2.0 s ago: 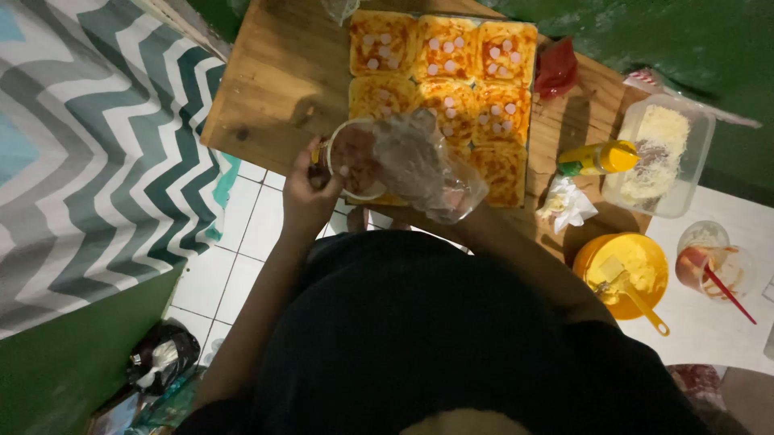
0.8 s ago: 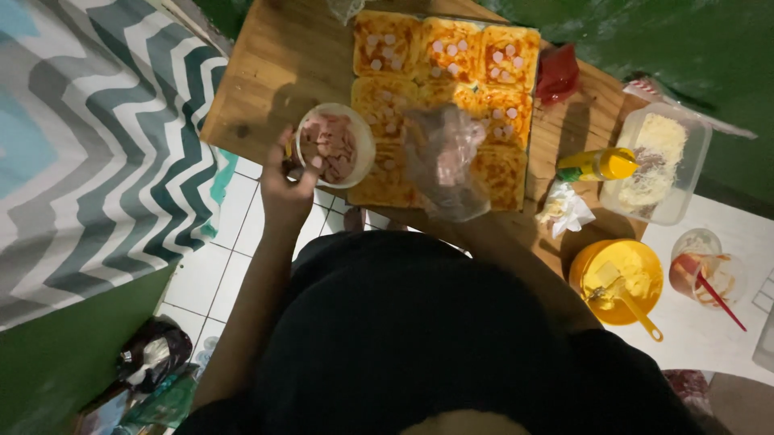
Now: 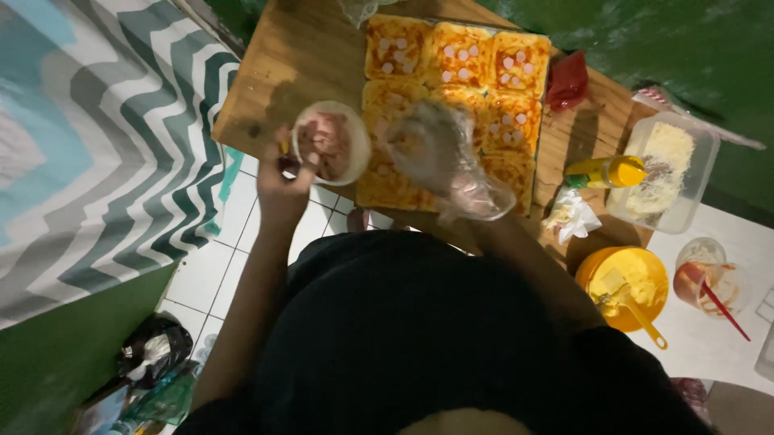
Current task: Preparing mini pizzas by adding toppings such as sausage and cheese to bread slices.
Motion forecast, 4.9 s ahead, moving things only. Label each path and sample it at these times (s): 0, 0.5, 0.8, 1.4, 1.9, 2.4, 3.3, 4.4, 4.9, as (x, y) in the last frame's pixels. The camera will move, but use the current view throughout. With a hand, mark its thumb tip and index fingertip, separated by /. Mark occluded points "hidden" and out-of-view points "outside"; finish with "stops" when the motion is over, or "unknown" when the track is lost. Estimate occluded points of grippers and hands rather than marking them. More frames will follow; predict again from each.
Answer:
plastic cup of sausage slices: (328, 144) (316, 143) (323, 146) (351, 157) (356, 160) (352, 151) (332, 144) (332, 140) (354, 149)
left hand: (312, 158)/(287, 130) (301, 158)/(275, 129) (307, 161)/(281, 130) (344, 171)/(316, 136) (351, 176)/(323, 137) (334, 167)/(313, 134) (317, 160)/(289, 127) (316, 156)/(288, 123) (340, 163)/(314, 125)
right hand: (387, 150)/(393, 136) (380, 185)/(379, 172) (406, 153)/(405, 143) (357, 176)/(366, 129) (385, 187)/(392, 161) (380, 143)/(389, 136) (394, 168)/(384, 156) (404, 171)/(406, 160) (383, 169)/(387, 150)

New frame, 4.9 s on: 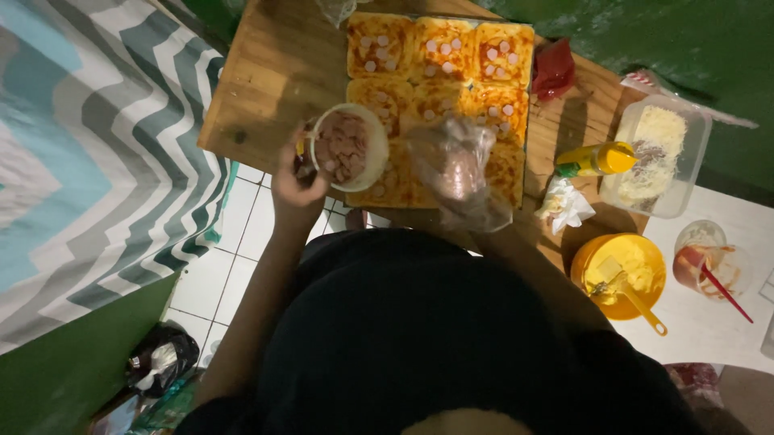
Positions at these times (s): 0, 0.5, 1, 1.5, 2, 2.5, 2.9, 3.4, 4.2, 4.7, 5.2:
plastic cup of sausage slices: (346, 147) (368, 158) (377, 156) (372, 146) (389, 157) (397, 159) (378, 146) (389, 152) (395, 158) stops
left hand: (333, 162)/(304, 126) (363, 170)/(337, 135) (362, 168)/(346, 138) (355, 158)/(339, 125) (372, 170)/(355, 144) (388, 171)/(366, 125) (361, 158)/(342, 122) (375, 160)/(354, 121) (387, 172)/(365, 126) stops
right hand: (376, 166)/(378, 147) (389, 146)/(391, 129) (420, 147)/(421, 133) (446, 161)/(442, 151) (479, 148)/(469, 136) (464, 171)/(462, 142) (491, 165)/(496, 136) (457, 139)/(458, 127) (431, 161)/(417, 149) (396, 182)/(402, 158) (416, 189)/(419, 159)

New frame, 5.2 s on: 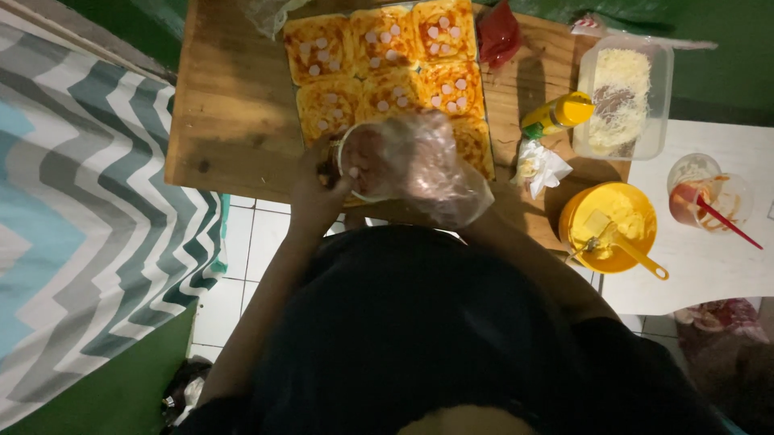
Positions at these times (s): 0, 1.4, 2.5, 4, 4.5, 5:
plastic cup of sausage slices: (362, 162) (372, 166) (359, 154) (366, 151) (376, 160) (380, 163)
left hand: (356, 172)/(333, 135) (367, 179)/(338, 135) (344, 168)/(317, 130) (352, 167)/(322, 127) (371, 172)/(339, 127) (370, 177)/(345, 131)
right hand: (392, 185)/(389, 155) (420, 155)/(412, 153) (417, 158)/(418, 156) (410, 185)/(416, 184) (448, 143)/(434, 145) (407, 175)/(396, 167)

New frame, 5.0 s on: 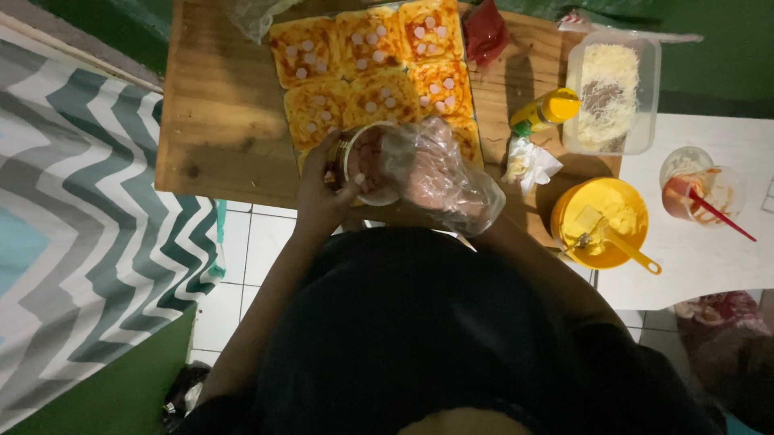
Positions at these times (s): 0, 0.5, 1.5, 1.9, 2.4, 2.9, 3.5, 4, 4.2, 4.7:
plastic cup of sausage slices: (371, 163) (375, 163) (368, 153) (380, 158) (380, 157) (380, 154) (392, 159) stops
left hand: (361, 178)/(335, 132) (365, 177)/(339, 133) (349, 174)/(327, 128) (366, 174)/(342, 130) (362, 177)/(340, 134) (361, 171)/(340, 127) (374, 176)/(356, 128) (374, 175)/(353, 131) stops
right hand: (399, 175)/(388, 168) (422, 157)/(404, 163) (447, 135)/(449, 125) (429, 180)/(413, 135) (428, 144)/(424, 118) (465, 164)/(471, 156) (417, 156)/(416, 138) (461, 139)/(460, 132) (468, 156)/(477, 155) (450, 168)/(455, 155)

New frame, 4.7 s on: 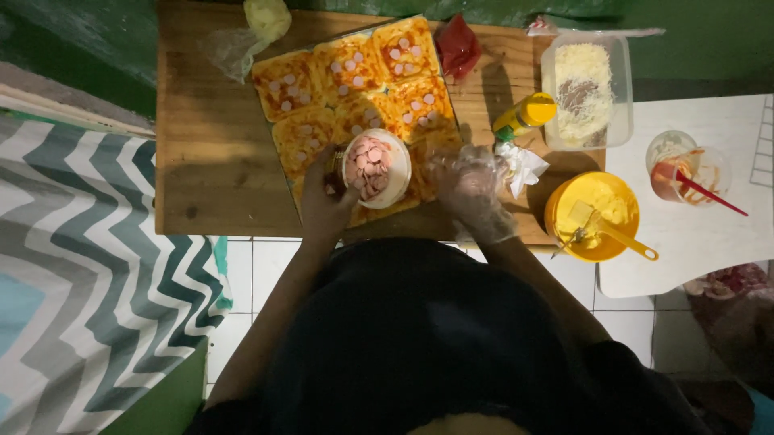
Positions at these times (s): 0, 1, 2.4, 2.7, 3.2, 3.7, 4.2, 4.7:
plastic cup of sausage slices: (374, 169) (395, 180) (378, 165) (380, 165) (393, 173) (390, 176) (308, 137) (261, 142)
left hand: (357, 186)/(332, 147) (387, 191)/(362, 149) (362, 175)/(337, 148) (361, 178)/(340, 148) (383, 182)/(357, 147) (375, 189)/(360, 153) (291, 153)/(272, 128) (241, 159)/(223, 137)
right hand: (436, 171)/(438, 158) (394, 179)/(394, 151) (454, 161)/(462, 157) (455, 168)/(462, 160) (423, 167)/(402, 161) (420, 167)/(423, 158) (464, 163)/(463, 164) (443, 174)/(446, 174)

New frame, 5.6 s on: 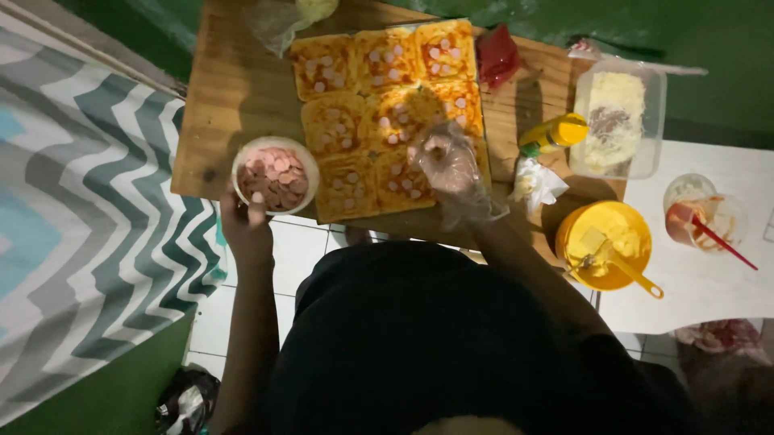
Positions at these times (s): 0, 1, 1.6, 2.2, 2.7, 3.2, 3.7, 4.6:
plastic cup of sausage slices: (275, 175) (364, 210) (380, 208) (370, 206) (435, 208) (687, 160) (735, 164) (559, 63)
left hand: (258, 195)/(242, 173) (360, 220)/(341, 182) (377, 218)/(360, 179) (368, 215)/(349, 176) (417, 216)/(406, 172) (361, 133)/(352, 106) (285, 166)/(282, 147) (276, 176)/(272, 158)
right hand: (412, 156)/(423, 151) (440, 199)/(443, 189) (444, 226)/(447, 215) (390, 207)/(393, 194) (461, 202)/(459, 185) (718, 184)/(723, 157) (770, 193)/outside (590, 51)/(597, 49)

